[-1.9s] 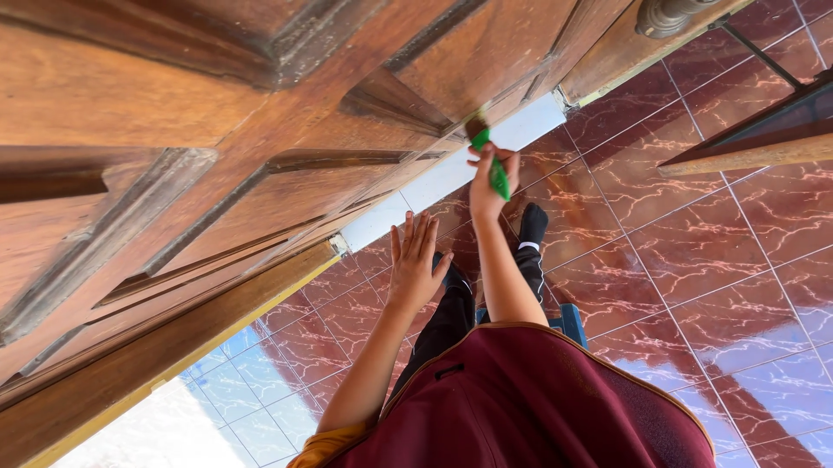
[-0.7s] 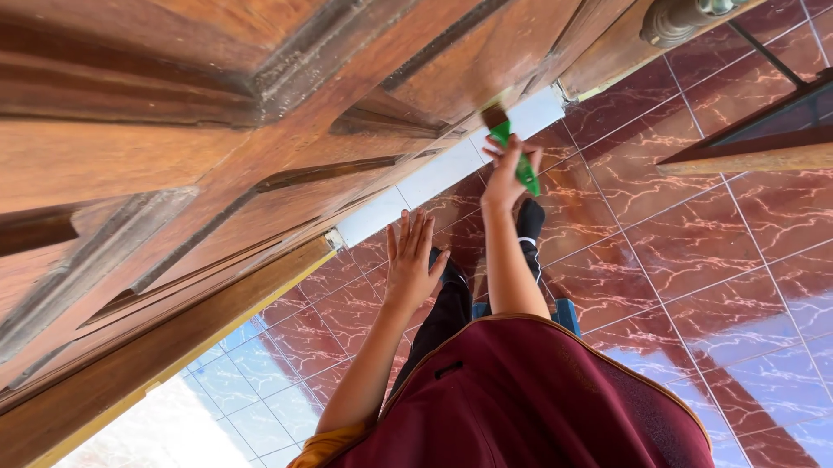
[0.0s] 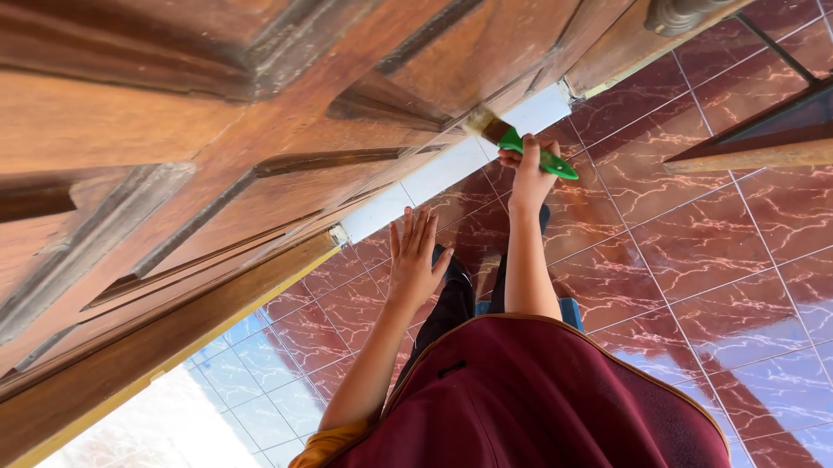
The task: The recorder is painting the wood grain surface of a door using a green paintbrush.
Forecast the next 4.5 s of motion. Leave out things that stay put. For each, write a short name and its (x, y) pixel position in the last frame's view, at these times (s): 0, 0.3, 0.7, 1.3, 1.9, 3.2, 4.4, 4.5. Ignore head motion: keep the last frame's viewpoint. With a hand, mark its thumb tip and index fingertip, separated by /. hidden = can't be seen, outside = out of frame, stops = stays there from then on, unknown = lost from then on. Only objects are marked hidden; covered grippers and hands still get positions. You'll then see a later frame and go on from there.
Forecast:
green-handled paintbrush: (521, 144) (519, 139) (476, 146) (479, 180) (482, 164) (469, 149) (484, 155) (478, 156)
right hand: (530, 134)/(529, 143) (524, 126)/(523, 135) (480, 134)/(480, 140) (474, 179)/(488, 182) (480, 159)/(484, 162) (466, 139)/(467, 145) (485, 147)/(486, 152) (474, 147)/(475, 151)

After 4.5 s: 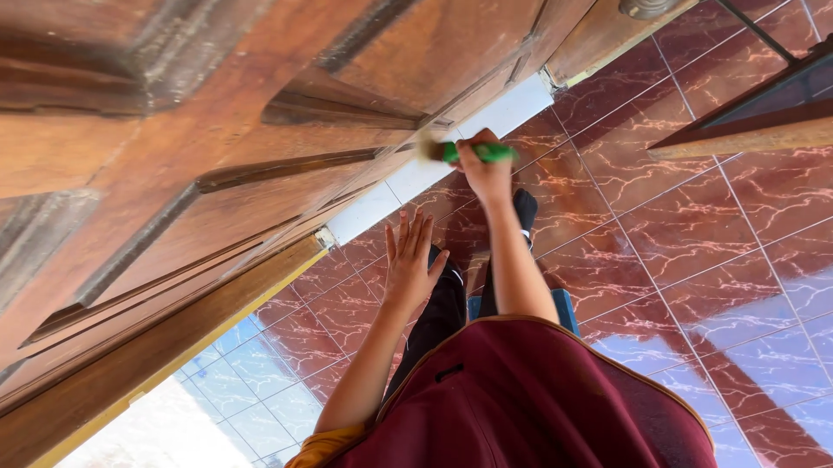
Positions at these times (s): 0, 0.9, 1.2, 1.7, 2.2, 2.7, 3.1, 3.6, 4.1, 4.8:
green-handled paintbrush: (466, 151) (524, 119) (486, 137) (544, 116) (476, 153) (504, 148) (556, 107) (501, 123) (505, 140) (482, 140)
right hand: (461, 142)/(462, 146) (531, 108)/(531, 117) (491, 125)/(490, 132) (547, 107)/(547, 114) (476, 145)/(477, 151) (506, 143)/(509, 146) (564, 98)/(562, 106) (504, 115)/(504, 122) (506, 132)/(509, 136) (483, 132)/(486, 137)

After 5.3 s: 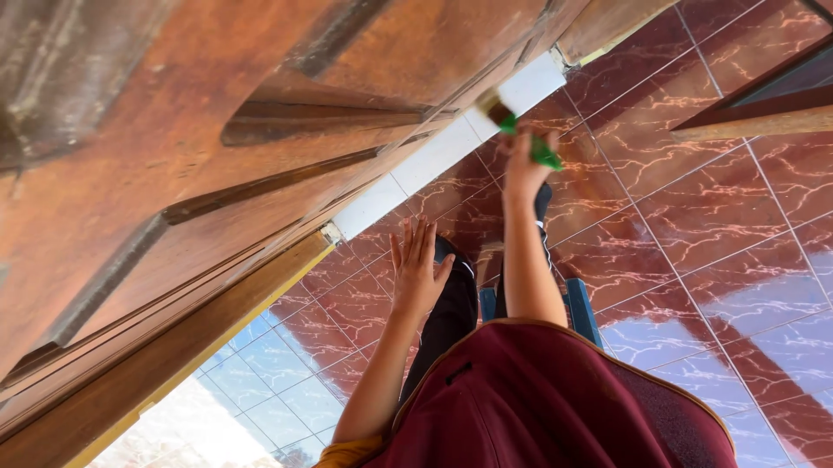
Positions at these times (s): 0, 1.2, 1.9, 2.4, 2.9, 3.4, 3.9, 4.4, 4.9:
green-handled paintbrush: (518, 130) (553, 139) (576, 94) (497, 134) (566, 91) (504, 113) (546, 101) (508, 118) (527, 116)
left hand: (452, 256)/(432, 221) (481, 269)/(463, 229) (487, 235)/(467, 197) stops
right hand: (523, 122)/(518, 127) (557, 132)/(558, 136) (583, 84)/(579, 93) (499, 127)/(498, 133) (570, 85)/(573, 89) (512, 105)/(510, 113) (552, 92)/(552, 98) (504, 111)/(508, 115) (527, 110)/(530, 116)

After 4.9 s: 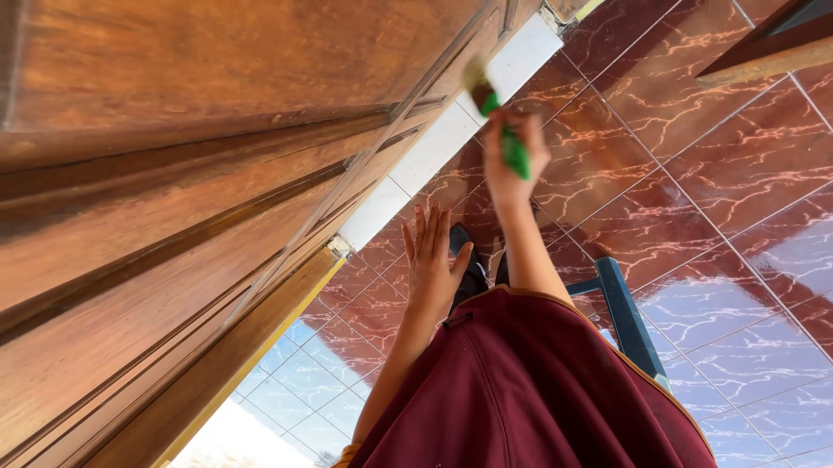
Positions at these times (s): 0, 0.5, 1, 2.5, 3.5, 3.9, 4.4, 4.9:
green-handled paintbrush: (496, 117) (473, 132) (451, 173) (466, 123) (461, 137) (449, 167) (445, 142) (449, 162)
left hand: (470, 244)/(444, 208) (470, 248)/(445, 211) (470, 253)/(444, 217) (469, 261)/(442, 225) (469, 260)/(443, 222) (465, 246)/(432, 216) stops
right hand: (496, 111)/(499, 117) (470, 127)/(476, 126) (444, 178)/(444, 173) (460, 128)/(466, 122) (457, 144)/(464, 140) (437, 168)/(450, 165) (440, 148)/(446, 146) (434, 168)/(451, 165)

